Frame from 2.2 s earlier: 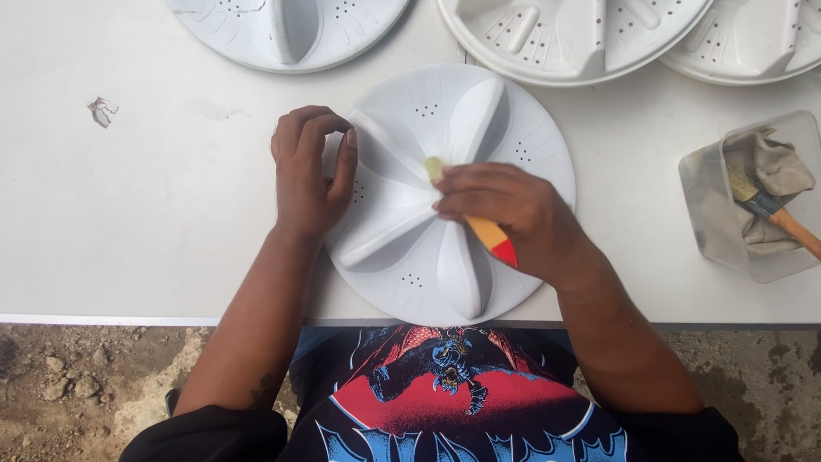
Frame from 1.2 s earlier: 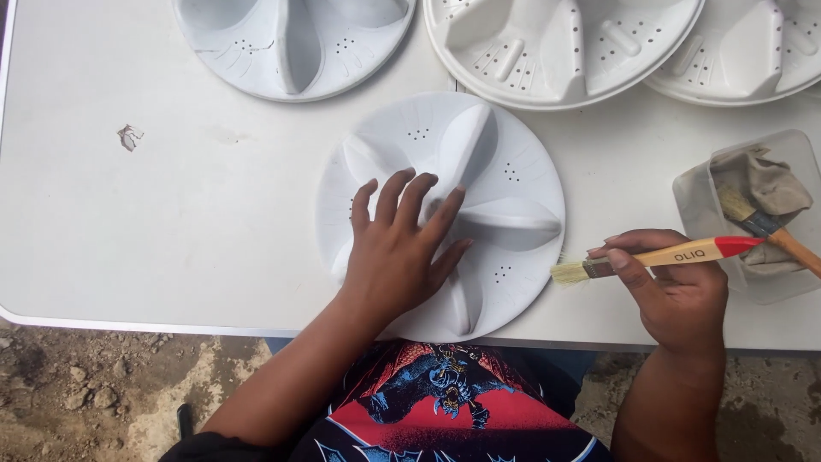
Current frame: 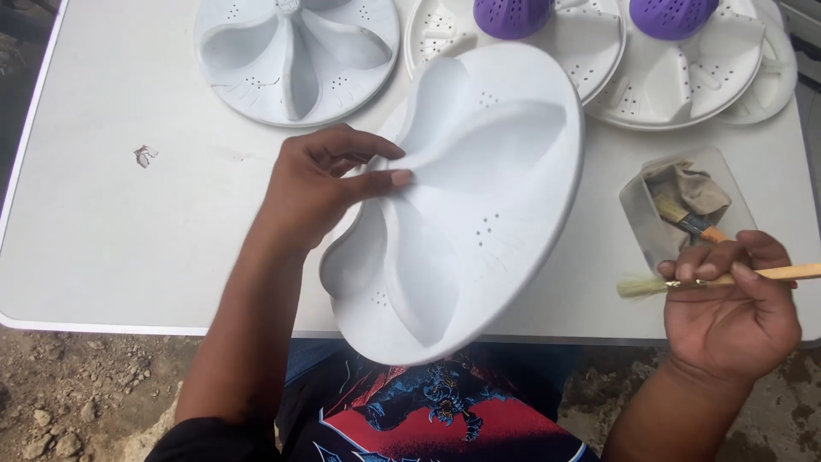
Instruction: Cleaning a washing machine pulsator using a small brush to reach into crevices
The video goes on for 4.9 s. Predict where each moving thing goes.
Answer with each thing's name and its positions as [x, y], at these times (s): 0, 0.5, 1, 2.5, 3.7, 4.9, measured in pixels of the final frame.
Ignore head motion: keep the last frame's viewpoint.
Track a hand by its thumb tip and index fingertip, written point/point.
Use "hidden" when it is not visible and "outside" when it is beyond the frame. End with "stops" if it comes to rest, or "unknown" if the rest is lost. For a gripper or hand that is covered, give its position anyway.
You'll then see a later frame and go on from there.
white five-vane pulsator with ribbed underside: [455, 205] [360, 182] [473, 223] [403, 142] [384, 170] [391, 185]
small OLIQ brush with red-tipped wooden handle: [725, 280] [544, 274] [630, 261] [526, 235] [549, 225] [495, 66]
left hand: [405, 179]/[394, 154] [319, 161]/[330, 152] [336, 202]/[364, 194] [272, 81]/[306, 83] [279, 108]/[296, 114] [291, 101]/[293, 115]
right hand: [743, 273]/[741, 234] [577, 246]/[514, 227] [594, 232]/[587, 214] [532, 196]/[510, 214] [546, 237]/[558, 211] [473, 69]/[478, 66]

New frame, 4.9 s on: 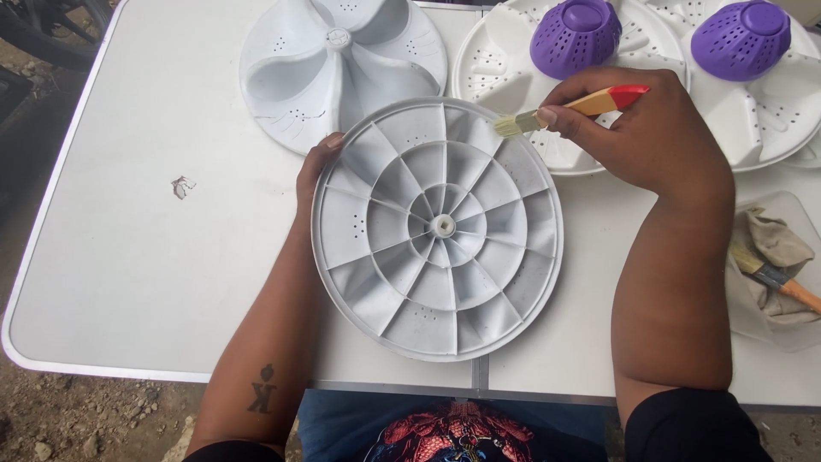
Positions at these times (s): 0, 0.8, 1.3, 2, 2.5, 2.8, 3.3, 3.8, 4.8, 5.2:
white five-vane pulsator with ribbed underside: [439, 228] [440, 233] [437, 234] [433, 231] [428, 231] [426, 229] [423, 229] [397, 232] stops
small OLIQ brush with red-tipped wooden handle: [571, 110] [519, 96] [515, 103] [529, 103] [566, 128] [590, 110] [576, 145] [595, 123] [582, 97] [574, 87]
left hand: [342, 141]/[343, 155] [336, 154]/[332, 176] [334, 146]/[350, 142] [333, 147]/[346, 141] [336, 144]/[348, 139] [332, 143]/[344, 139] [330, 143]/[341, 140] [312, 147]/[322, 144] [308, 148]/[315, 146] [309, 148]/[316, 146]
right hand: [546, 114]/[549, 109] [506, 86]/[507, 91] [499, 106]/[501, 105] [508, 112]/[510, 110] [549, 142]/[544, 137] [562, 124]/[564, 124] [559, 139]/[563, 151] [577, 118]/[571, 127] [567, 94]/[573, 90] [564, 74]/[573, 81]

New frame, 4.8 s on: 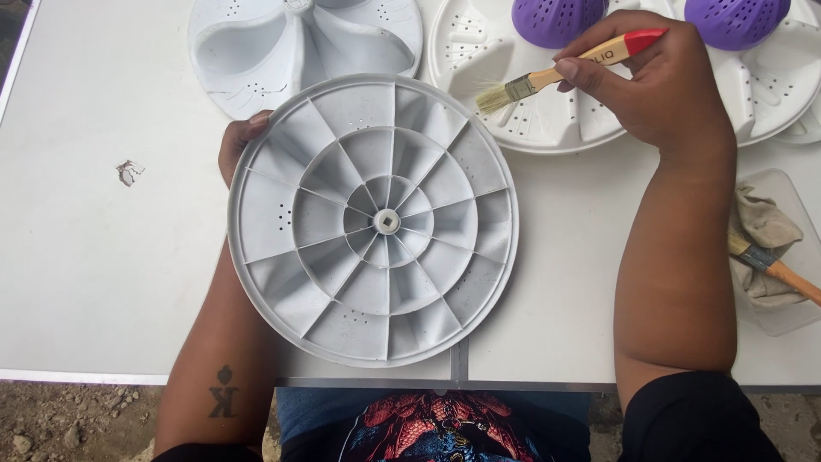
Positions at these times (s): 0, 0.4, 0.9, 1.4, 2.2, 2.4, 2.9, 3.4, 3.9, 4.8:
white five-vane pulsator with ribbed underside: [376, 221] [376, 222] [376, 223] [377, 222] [352, 225] [321, 222] [346, 226] stops
small OLIQ brush with red-tipped wooden handle: [572, 68] [564, 57] [551, 77] [560, 53] [535, 73] [550, 67] [506, 115] [505, 132] [513, 145] [509, 147]
left hand: [269, 129]/[278, 126] [270, 128]/[278, 126] [270, 129]/[276, 128] [270, 128]/[275, 128] [240, 131]/[244, 132] [222, 132]/[225, 134] [238, 133]/[240, 136] [239, 132]/[240, 137] stops
right hand: [556, 65]/[562, 60] [553, 42]/[563, 50] [547, 9]/[558, 77] outside/[570, 49] [516, 77]/[535, 65] [525, 69]/[542, 57] [486, 124]/[495, 114] [491, 145]/[492, 137] [493, 140]/[494, 141] [494, 144]/[492, 145]

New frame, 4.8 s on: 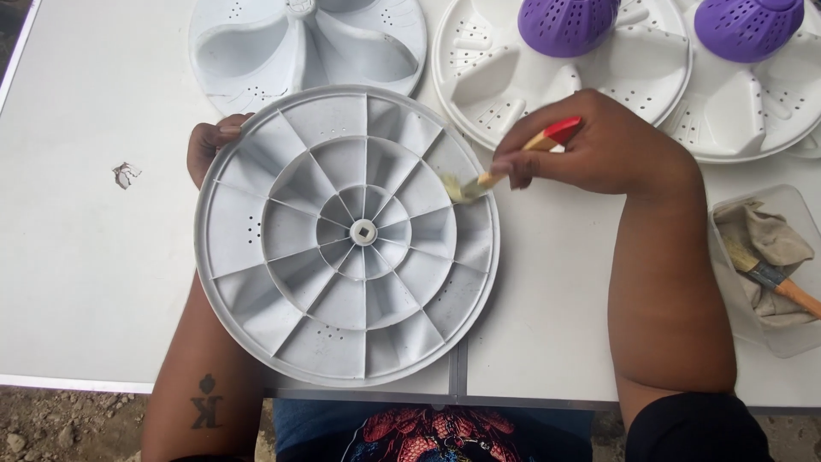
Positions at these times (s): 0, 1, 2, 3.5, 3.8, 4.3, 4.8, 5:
small OLIQ brush with red-tipped wooden handle: [514, 159] [518, 142] [505, 125] [503, 125] [507, 126] [511, 158] [528, 144] [523, 144]
left hand: [237, 137]/[236, 148] [238, 144]/[229, 161] [236, 142]/[224, 165] [244, 137]/[228, 158] stops
right hand: [500, 156]/[497, 157] [501, 119]/[507, 123] [491, 119]/[490, 120] [487, 122]/[494, 122] [485, 135]/[491, 137] [491, 155]/[496, 160] [503, 153]/[509, 158] [504, 136]/[508, 147]

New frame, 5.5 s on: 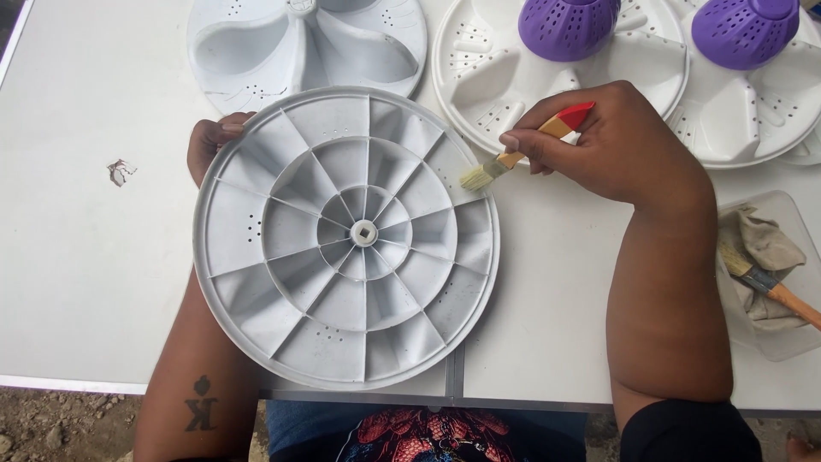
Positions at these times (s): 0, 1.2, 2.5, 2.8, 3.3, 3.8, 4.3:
white five-vane pulsator with ribbed underside: [350, 236] [367, 228] [366, 225] [369, 228] [373, 227] [396, 237] [399, 241]
small OLIQ brush with red-tipped wooden handle: [529, 146] [420, 226] [402, 237] [399, 224] [399, 230] [381, 203] [411, 228]
left hand: [250, 126]/[233, 148] [251, 134]/[251, 143] [247, 133]/[243, 146] [260, 140]/[247, 153] [256, 130]/[265, 129] [286, 139]/[302, 127] [288, 140]/[304, 132]
right hand: [510, 134]/[510, 140] [417, 242]/[405, 223] [389, 242]/[388, 235] [381, 231]/[386, 230] [380, 221]/[402, 233] [383, 215]/[383, 206] [381, 215]/[407, 226]

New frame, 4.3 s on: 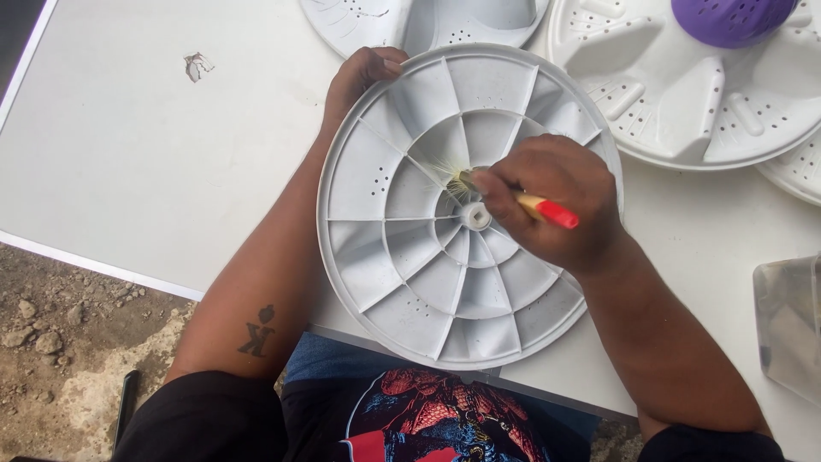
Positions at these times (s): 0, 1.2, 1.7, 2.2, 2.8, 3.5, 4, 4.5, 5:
small OLIQ brush with red-tipped wooden handle: [511, 196] [513, 175] [504, 165] [473, 163] [483, 160] [478, 165] [496, 174] [506, 158] [482, 171]
right hand: [484, 174]/[504, 193] [523, 191]/[495, 183] [499, 187]/[506, 148] [467, 173]/[470, 152] [473, 168]/[502, 160] [458, 177]/[478, 159] [482, 180]/[490, 168] [488, 164]/[498, 158] [467, 190]/[465, 172]

